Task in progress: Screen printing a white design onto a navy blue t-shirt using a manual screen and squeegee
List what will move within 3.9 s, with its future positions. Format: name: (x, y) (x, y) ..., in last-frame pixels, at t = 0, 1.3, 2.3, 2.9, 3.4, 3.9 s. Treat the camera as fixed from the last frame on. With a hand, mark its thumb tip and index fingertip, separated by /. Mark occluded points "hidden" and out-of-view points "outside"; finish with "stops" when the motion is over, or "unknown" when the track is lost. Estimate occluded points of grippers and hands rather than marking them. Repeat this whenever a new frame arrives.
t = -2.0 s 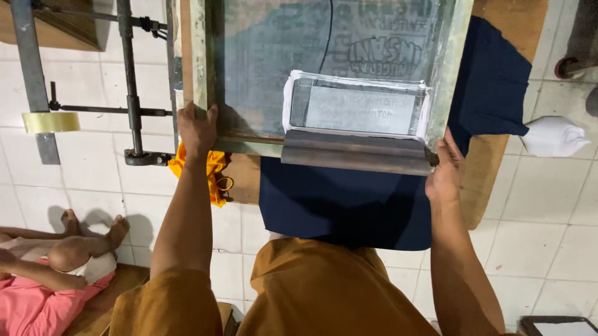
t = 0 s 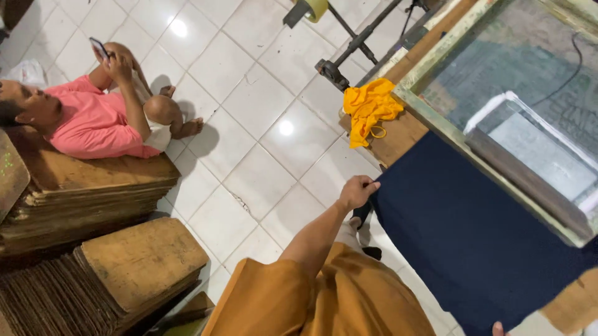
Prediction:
navy blue t-shirt: (477, 229) (465, 239) (468, 224) (468, 215) (486, 203) (486, 203)
wooden screen printing frame: (519, 98) (519, 98) (519, 98) (519, 98) (519, 98) (552, 82)
left hand: (381, 184)/(376, 187) (350, 206)/(349, 211) (346, 203)/(342, 204) (354, 193)/(350, 191) (415, 119)/(400, 117) (405, 111)/(395, 118)
right hand: (511, 308)/(505, 323) (484, 328)/outside outside (467, 328)/(472, 326) (564, 278)/(567, 279) (573, 237)/(577, 238)

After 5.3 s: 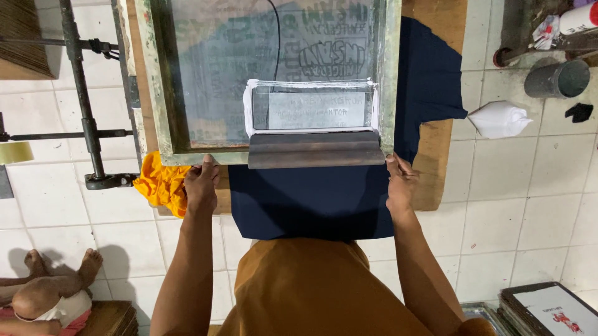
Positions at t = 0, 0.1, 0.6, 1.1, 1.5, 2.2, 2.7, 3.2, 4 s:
wooden screen printing frame: (273, 70) (274, 73) (276, 75) (274, 74) (269, 71) (263, 70) (261, 64) (256, 74) (264, 83)
dark wooden squeegee: (316, 149) (316, 149) (316, 149) (316, 149) (316, 149) (315, 126) (306, 122) (310, 123) (315, 142)
left hand: (208, 155)/(203, 167) (208, 155)/(203, 166) (208, 153)/(202, 165) (208, 153)/(203, 164) (239, 164)/(214, 160) (278, 152)/(221, 127) stops
right hand: (388, 156)/(392, 153) (388, 156)/(392, 152) (388, 154)/(392, 150) (388, 153)/(392, 150) (307, 158)/(311, 137) (315, 129)/(316, 121) (309, 116)/(300, 110) (317, 124)/(309, 119) (316, 138)/(307, 132)

